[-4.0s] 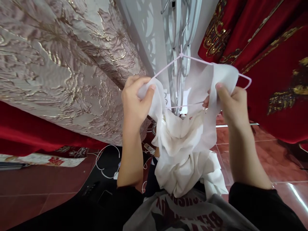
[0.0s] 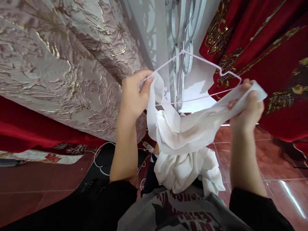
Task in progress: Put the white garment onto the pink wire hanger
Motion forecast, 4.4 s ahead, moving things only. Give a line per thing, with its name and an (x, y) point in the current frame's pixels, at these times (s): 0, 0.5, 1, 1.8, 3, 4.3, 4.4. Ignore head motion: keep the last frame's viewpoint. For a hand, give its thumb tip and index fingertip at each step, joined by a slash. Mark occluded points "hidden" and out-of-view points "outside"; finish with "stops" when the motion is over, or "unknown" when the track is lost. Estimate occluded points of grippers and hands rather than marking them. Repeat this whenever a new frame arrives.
white garment: (185, 142) (188, 141) (182, 137) (184, 142) (183, 140) (185, 139) (186, 139)
pink wire hanger: (184, 78) (185, 80) (185, 73) (187, 78) (186, 80) (181, 82) (179, 82)
left hand: (154, 82)/(154, 79) (156, 80)/(159, 79) (146, 89)/(141, 81) (156, 95)/(158, 96) (118, 103)/(118, 101) (156, 105)/(155, 105) (155, 105)/(155, 104)
right hand: (250, 91)/(241, 85) (233, 63)/(218, 75) unknown

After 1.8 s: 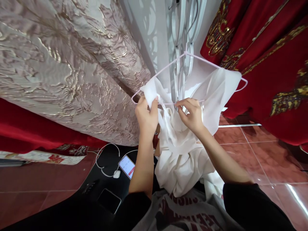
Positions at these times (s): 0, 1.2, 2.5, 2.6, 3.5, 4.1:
white garment: (185, 144) (184, 143) (186, 142) (187, 142) (176, 147) (186, 144)
pink wire hanger: (188, 80) (187, 82) (181, 83) (179, 84) (190, 82) (186, 80)
left hand: (157, 97)/(159, 98) (119, 105)/(119, 103) (156, 107)/(155, 107) (156, 107)/(155, 106) (116, 103)/(132, 100) (148, 89)/(141, 98)
right hand: (180, 107)/(175, 108) (181, 109)/(176, 110) (287, 70)/(276, 76) (293, 87)/(275, 92) (205, 106)/(195, 108) (246, 86)/(239, 90)

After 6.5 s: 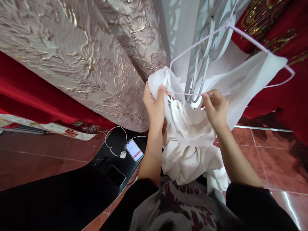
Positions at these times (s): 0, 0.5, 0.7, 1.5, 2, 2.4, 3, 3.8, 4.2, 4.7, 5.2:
white garment: (193, 135) (198, 137) (195, 136) (200, 138) (201, 136) (196, 141) (192, 139) (195, 138) (202, 136) (201, 138) (201, 131)
pink wire hanger: (224, 63) (219, 63) (217, 65) (209, 67) (210, 68) (210, 69) (214, 69) (215, 68) (212, 62) (212, 66) (219, 58)
left hand: (165, 82)/(163, 85) (148, 51)/(172, 75) (129, 76)/(130, 70) (170, 89)/(173, 92) (168, 88)/(172, 89) (175, 90)/(177, 92) (152, 107)/(150, 107) (171, 69)/(164, 67) (167, 71)/(167, 78) (168, 70)/(170, 73) (172, 89)/(165, 76)
right hand: (203, 94)/(204, 100) (201, 95)/(202, 101) (202, 95)/(202, 102) (276, 75)/(256, 88) outside/(302, 64) (221, 95)/(210, 97) (220, 96)/(213, 102) (219, 98)/(211, 104) (291, 82)/(282, 77) (289, 40)/(250, 76) (275, 45)/(266, 53)

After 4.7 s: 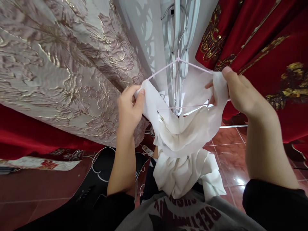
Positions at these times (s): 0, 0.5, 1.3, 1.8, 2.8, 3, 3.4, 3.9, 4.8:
white garment: (183, 144) (181, 138) (182, 141) (178, 142) (184, 144) (185, 144) (184, 144) (189, 144) (173, 147)
pink wire hanger: (179, 85) (183, 79) (185, 82) (184, 84) (177, 88) (178, 87) (178, 87) (182, 86) (186, 85)
left hand: (145, 91)/(147, 92) (152, 105)/(144, 95) (149, 99)/(149, 104) (117, 105)/(114, 106) (142, 114)/(146, 118) (143, 115)/(147, 118) (144, 115)/(147, 118) (147, 113)/(149, 116) (117, 105)/(124, 102)
right hand: (223, 65)/(210, 88) (215, 69)/(213, 73) (174, 107)/(172, 108) (173, 109)/(170, 109) (243, 86)/(235, 93) (226, 85)/(227, 96) (213, 88)/(215, 94) (256, 100)/(258, 95) (197, 106)/(195, 112)

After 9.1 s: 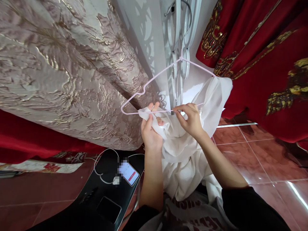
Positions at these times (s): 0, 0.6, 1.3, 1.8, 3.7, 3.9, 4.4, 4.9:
white garment: (185, 148) (186, 146) (185, 145) (189, 148) (192, 147) (186, 147) (183, 141) (183, 144)
pink wire hanger: (180, 85) (179, 86) (178, 86) (180, 86) (185, 85) (182, 85) (183, 78) (182, 84)
left hand: (152, 114)/(153, 108) (151, 112)/(154, 114) (151, 111)/(154, 113) (153, 110)/(155, 112) (148, 91)/(135, 109) (146, 88)/(139, 107) (148, 100)/(139, 92) (155, 98)/(153, 99)
right hand: (175, 111)/(173, 113) (229, 90)/(221, 97) (230, 76)/(222, 85) (236, 105)/(230, 104) (251, 70)/(246, 83) unknown

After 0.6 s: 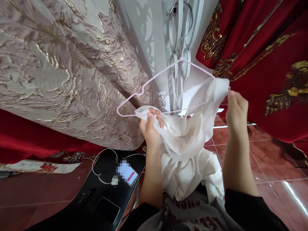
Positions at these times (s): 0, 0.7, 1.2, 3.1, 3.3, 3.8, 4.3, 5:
white garment: (187, 146) (185, 145) (189, 147) (192, 146) (186, 147) (183, 140) (183, 144) (183, 148)
pink wire hanger: (179, 86) (179, 87) (181, 86) (185, 86) (183, 85) (183, 79) (182, 84) (179, 86)
left hand: (152, 111)/(155, 114) (151, 111)/(154, 113) (154, 110)/(155, 112) (149, 91)/(136, 108) (148, 87)/(140, 107) (148, 100)/(140, 92) (156, 98)/(154, 99) (142, 112)/(146, 112)
right hand: (229, 91)/(221, 97) (230, 77)/(222, 86) (235, 106)/(229, 105) (250, 72)/(246, 84) unknown

